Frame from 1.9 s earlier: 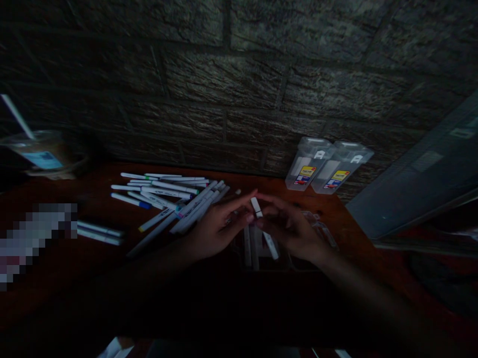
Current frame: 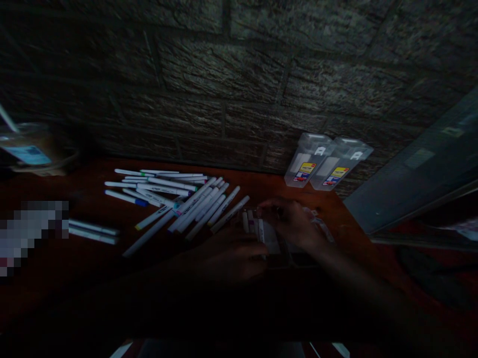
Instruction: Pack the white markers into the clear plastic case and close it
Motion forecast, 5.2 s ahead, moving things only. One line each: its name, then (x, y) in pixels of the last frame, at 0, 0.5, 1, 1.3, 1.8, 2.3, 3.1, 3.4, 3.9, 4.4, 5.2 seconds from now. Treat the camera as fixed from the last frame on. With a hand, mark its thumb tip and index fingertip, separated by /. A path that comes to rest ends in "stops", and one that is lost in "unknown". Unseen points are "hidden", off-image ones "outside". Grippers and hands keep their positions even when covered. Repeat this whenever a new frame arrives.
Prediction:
left hand: (266, 270)/(261, 268) (266, 271)/(261, 267) (264, 273)/(262, 269) (266, 272)/(262, 268) (265, 270)/(264, 266) (264, 269)/(261, 264) (264, 269)/(262, 262) (265, 274)/(264, 260) (258, 239)/(257, 241) (258, 211)/(265, 206) (109, 224)/(115, 222)
right hand: (260, 212)/(257, 213) (258, 218)/(254, 218) (258, 220)/(253, 220) (260, 220)/(253, 220) (260, 220)/(253, 219) (260, 217)/(253, 217) (263, 216)/(253, 216) (264, 214)/(256, 214) (268, 210)/(260, 209) stops

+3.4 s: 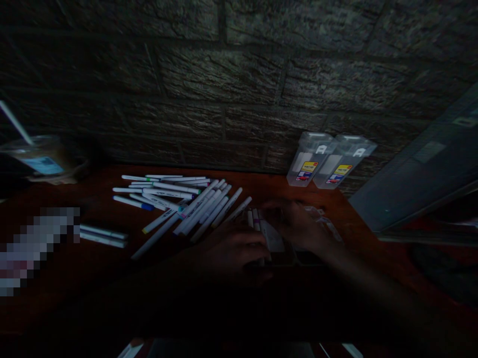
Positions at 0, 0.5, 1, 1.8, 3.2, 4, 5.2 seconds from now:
white marker: (102, 240) (102, 240) (102, 240) (102, 240) (215, 217) (247, 196) (270, 198)
left hand: (269, 274)/(268, 259) (261, 240)/(261, 241) (260, 212)/(267, 206) (117, 228)/(123, 226) (221, 201)/(221, 192) (247, 195)/(245, 185) (251, 207)/(259, 196)
right hand: (266, 214)/(259, 214) (270, 209)/(262, 209) (270, 210)/(262, 209) (273, 209)/(262, 208) (268, 207)/(262, 218) (260, 215)/(253, 223) (280, 192)/(280, 194)

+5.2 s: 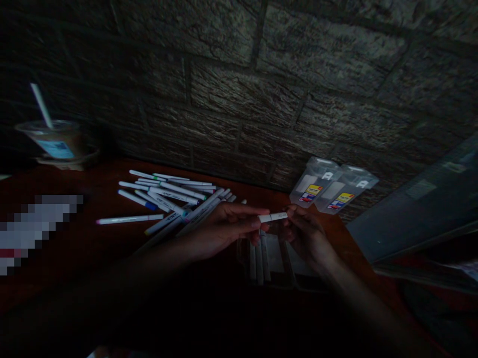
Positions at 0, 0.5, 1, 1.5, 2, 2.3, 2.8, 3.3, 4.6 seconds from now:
white marker: (279, 216) (277, 212) (268, 214) (267, 228) (265, 225) (260, 217) (256, 211) (254, 213) (272, 227)
left hand: (263, 223)/(269, 212) (255, 214)/(259, 211) (255, 212)/(255, 211) (263, 227)/(261, 225) (263, 227)/(265, 229) (254, 209)/(255, 216) (243, 198)/(244, 204) (245, 202)/(248, 206) (258, 221)/(262, 218)
right hand: (288, 211)/(287, 212) (291, 209)/(289, 210) (284, 215)/(284, 215) (266, 231)/(272, 230) (265, 235)/(271, 233) (272, 224)/(274, 223) (280, 219)/(277, 212) (271, 221)/(268, 221) (267, 229)/(262, 227)

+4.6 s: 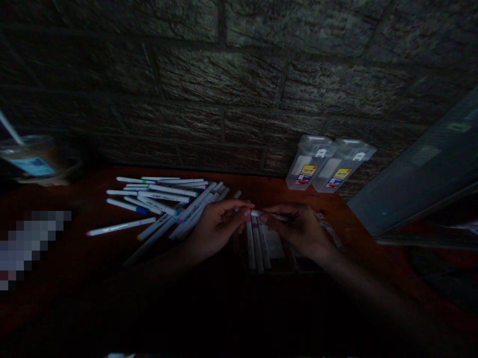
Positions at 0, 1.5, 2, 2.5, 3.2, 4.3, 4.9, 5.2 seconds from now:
white marker: (264, 216) (259, 222) (267, 212) (271, 204) (271, 208) (276, 214) (275, 218) (274, 222)
left hand: (251, 211)/(255, 208) (247, 206)/(251, 200) (259, 222)/(253, 199) (259, 227)/(264, 226) (261, 233)/(263, 232) (264, 247)/(273, 235) (269, 255)/(275, 246) (274, 266)/(276, 247)
right hand: (261, 219)/(256, 217) (258, 224)/(250, 228) (269, 206)/(264, 208) (278, 198)/(281, 174) (277, 200)/(278, 171) (277, 199)/(279, 183) (274, 203)/(272, 189) (272, 205)/(271, 191)

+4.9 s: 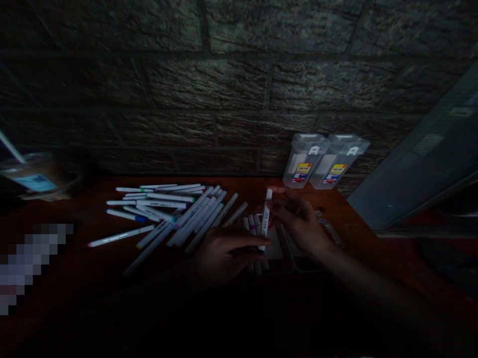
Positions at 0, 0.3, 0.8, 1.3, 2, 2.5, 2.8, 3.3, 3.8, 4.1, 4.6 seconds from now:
white marker: (266, 219) (266, 223) (271, 232) (268, 240) (268, 241) (267, 242) (268, 242) (269, 240) (270, 239) (269, 244) (269, 244)
left hand: (265, 256)/(271, 247) (270, 267)/(272, 247) (243, 223)/(251, 221) (274, 290)/(274, 275) (270, 278)/(279, 268) (271, 278)/(278, 270) (270, 277)/(281, 267) (271, 279)/(278, 269) (266, 269)/(271, 255) (248, 226)/(253, 229) (140, 226)/(140, 230)
right hand: (267, 204)/(266, 190) (265, 206)/(265, 191) (262, 210)/(265, 205) (261, 216)/(259, 212) (265, 221)/(260, 220) (266, 220)/(262, 220) (265, 220)/(262, 221) (266, 220)/(263, 221) (270, 212)/(265, 213) (272, 208)/(268, 207) (274, 205)/(266, 205)

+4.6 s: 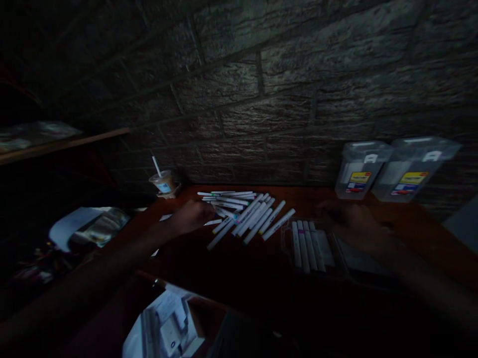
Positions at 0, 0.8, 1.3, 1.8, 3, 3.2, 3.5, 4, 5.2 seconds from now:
white marker with pink end: (212, 222) (269, 205) (302, 206) (303, 207) (302, 224) (294, 215) (293, 208) (296, 204) (296, 211)
left hand: (217, 217)/(217, 219) (264, 197)/(259, 197) (285, 204)/(289, 202) (286, 211)/(293, 202) (297, 225)/(301, 225) (288, 211)/(292, 217) (280, 203)/(285, 209) (278, 201)/(285, 202) (285, 207)/(287, 213)
right hand: (323, 212)/(315, 212) (317, 205)/(302, 210) (317, 205)/(314, 205) (322, 203)/(319, 202) (302, 227)/(307, 224) (307, 215)/(307, 214) (314, 206)/(309, 213) (318, 208)/(312, 203) (310, 213)/(308, 208)

